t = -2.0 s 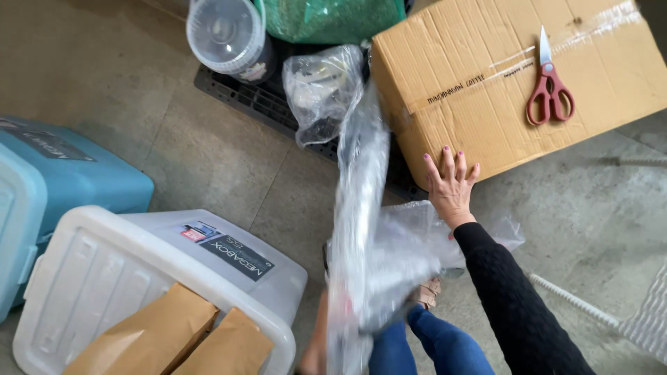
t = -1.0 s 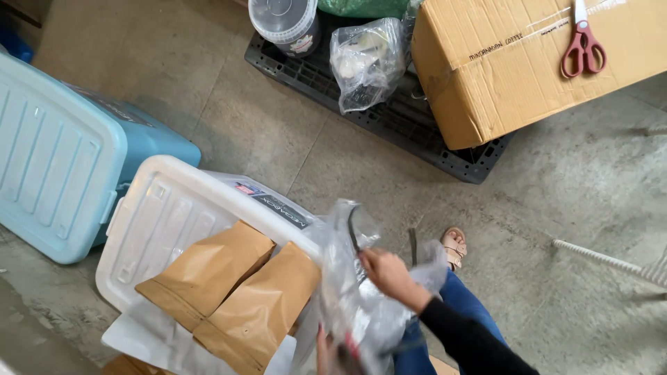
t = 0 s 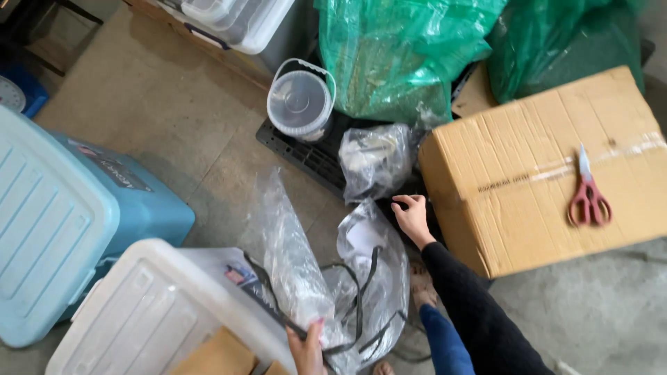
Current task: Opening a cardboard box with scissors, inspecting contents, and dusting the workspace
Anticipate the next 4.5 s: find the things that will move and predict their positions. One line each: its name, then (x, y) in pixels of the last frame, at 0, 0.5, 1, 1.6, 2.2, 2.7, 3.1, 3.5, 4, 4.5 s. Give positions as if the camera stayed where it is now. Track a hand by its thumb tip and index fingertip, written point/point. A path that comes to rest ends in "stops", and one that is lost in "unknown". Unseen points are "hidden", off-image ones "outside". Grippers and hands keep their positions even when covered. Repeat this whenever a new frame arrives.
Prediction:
cardboard box: (547, 172) (547, 172) (547, 172) (551, 175) (561, 171) (551, 177) (547, 184) (552, 185) (571, 188) (571, 188)
clear plastic wrap with red label: (328, 281) hidden hidden (364, 190) (355, 184) (355, 185) (361, 173) (366, 184) (371, 193) (355, 170)
black strap: (360, 297) hidden hidden (361, 171) (365, 145) (369, 142) (370, 131) (379, 133) (388, 140) (376, 111)
right hand: (395, 204)/(395, 199) (405, 149)/(415, 151) (416, 168)/(419, 170) (431, 143)/(436, 133) (430, 142)/(437, 134) (431, 154)/(436, 151) (434, 171)/(439, 168) (430, 185)/(434, 181) (420, 162)/(424, 165) (387, 130)/(389, 131)

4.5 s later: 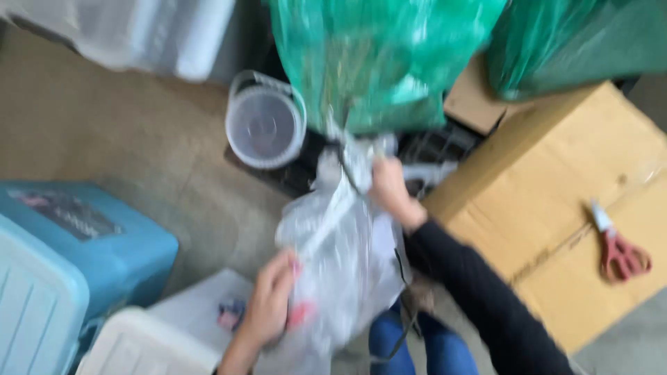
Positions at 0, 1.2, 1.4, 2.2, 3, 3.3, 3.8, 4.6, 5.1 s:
clear plastic wrap with red label: (333, 260) outside outside outside outside outside outside outside outside
black strap: (352, 177) outside outside hidden hidden outside outside outside outside
left hand: (298, 273)/(291, 275) outside outside outside outside outside outside outside outside
right hand: (368, 180)/(371, 182) outside outside outside outside outside outside outside outside

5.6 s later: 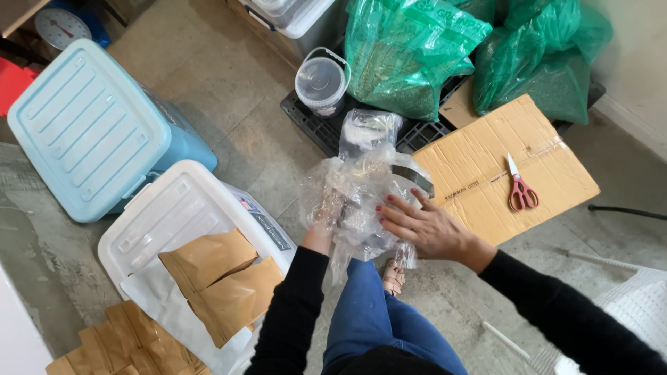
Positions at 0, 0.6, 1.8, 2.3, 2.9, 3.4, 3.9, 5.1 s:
clear plastic wrap with red label: (360, 206) (396, 197) (405, 230) (383, 187) (377, 174) (385, 152) (399, 103) (375, 104)
small clear plastic bag of scraps: (370, 133) (370, 133) (370, 133) (370, 133) (370, 133) (369, 119) (368, 104) (374, 98)
left hand: (360, 227)/(338, 185) (370, 206)/(344, 171) (407, 226)/(399, 198) (362, 156)/(357, 154) (355, 167)/(359, 161) (350, 129)/(361, 116) (351, 119)/(367, 103) (357, 120)/(354, 94)
right hand: (411, 235)/(379, 222) (399, 218)/(410, 198) (402, 194)/(409, 172) (387, 174)/(402, 162) (377, 185)/(391, 167) (386, 160)/(409, 147) (393, 116)/(415, 101) (363, 117)/(363, 98)

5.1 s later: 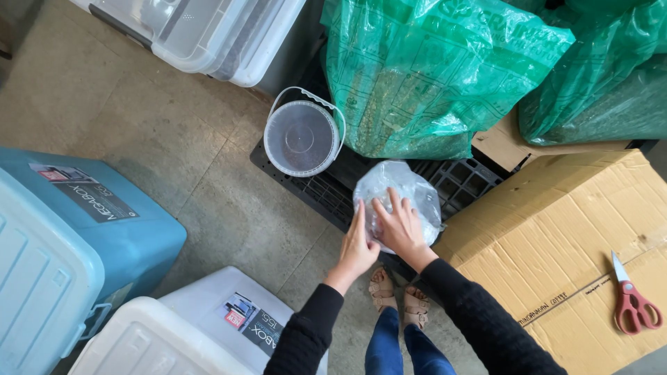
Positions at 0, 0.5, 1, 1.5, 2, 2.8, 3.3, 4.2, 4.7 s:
clear plastic wrap with red label: (396, 206) (398, 206) (393, 201) (382, 202) (377, 199) (377, 199) (377, 199) (377, 199) (375, 205)
small clear plastic bag of scraps: (396, 206) (399, 206) (395, 199) (386, 201) (385, 202) (380, 212) (380, 212) (380, 193) (376, 203)
black strap: hidden hidden hidden (403, 238) (403, 238) (396, 272) (374, 248) (362, 203) (378, 201)
left hand: (373, 244)/(362, 199) (378, 252)/(375, 208) (375, 248)/(375, 203) (354, 235)/(353, 192) (349, 224)/(349, 202) (404, 309)/(395, 311) (346, 236)/(353, 238) (351, 213)/(344, 205) (322, 216)/(323, 208)
right hand: (379, 225)/(376, 199) (375, 220)/(372, 216) (375, 225)/(374, 219) (403, 191)/(394, 182) (448, 206)/(454, 199) (417, 234)/(420, 250) (402, 268)/(400, 258) (369, 170)/(367, 183) (404, 198)/(409, 202)

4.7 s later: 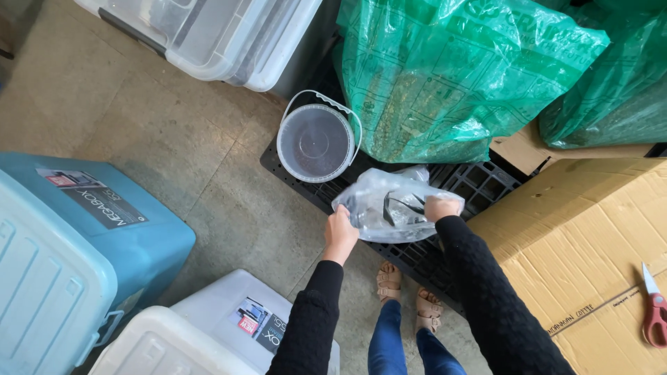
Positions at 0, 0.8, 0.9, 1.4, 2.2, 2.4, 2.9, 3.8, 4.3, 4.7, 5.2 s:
cardboard box: (578, 276) (578, 276) (578, 276) (578, 276) (590, 277) (595, 276) (605, 277) stops
red-handled scissors: (656, 307) (656, 307) (656, 307) (657, 308) (611, 350) outside outside (518, 367) (501, 359) outside (500, 340)
clear plastic wrap with red label: (396, 210) (383, 199) stops
small clear plastic bag of scraps: (396, 207) (386, 198) stops
black strap: (399, 206) (391, 189) (405, 186) stops
left hand: (348, 226)/(348, 217) (391, 242)/(387, 226) (402, 250)/(400, 241) (495, 312)/(492, 312) (552, 352)/(518, 344) (549, 356)/(520, 341) (535, 355)/(513, 334) (506, 355)/(502, 334) (469, 367)/(466, 352) (454, 364)/(455, 356) (441, 366)/(441, 358)
right hand: (426, 204)/(430, 207) (414, 208)/(412, 203) (427, 217)/(427, 213) outside outside outside outside outside outside outside outside

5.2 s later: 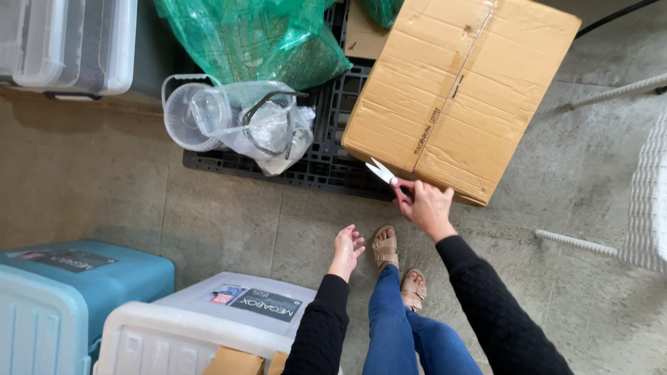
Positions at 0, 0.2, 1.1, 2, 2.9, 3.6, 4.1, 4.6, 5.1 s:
cardboard box: (459, 94) (459, 94) (453, 88) (455, 90) (458, 85) (457, 75) (454, 78) (460, 64) (437, 46)
red-handled scissors: (395, 182) (423, 214) (418, 207) (428, 148) (464, 90) (466, 73) (468, 68) outside outside
left hand: (351, 225)/(354, 222) (366, 192)/(369, 192) (401, 154)/(394, 163) (404, 156)/(395, 164) (405, 150)/(398, 158) (405, 137)/(400, 152) (410, 136)/(400, 159) (371, 129)/(376, 139) (312, 48)/(311, 70)
right hand: (405, 202)/(417, 191) (415, 231)/(435, 228) (410, 212)/(403, 225) (420, 148)/(410, 164) (463, 79)/(440, 111) (462, 71)/(442, 99) (467, 63)/(446, 93) outside outside

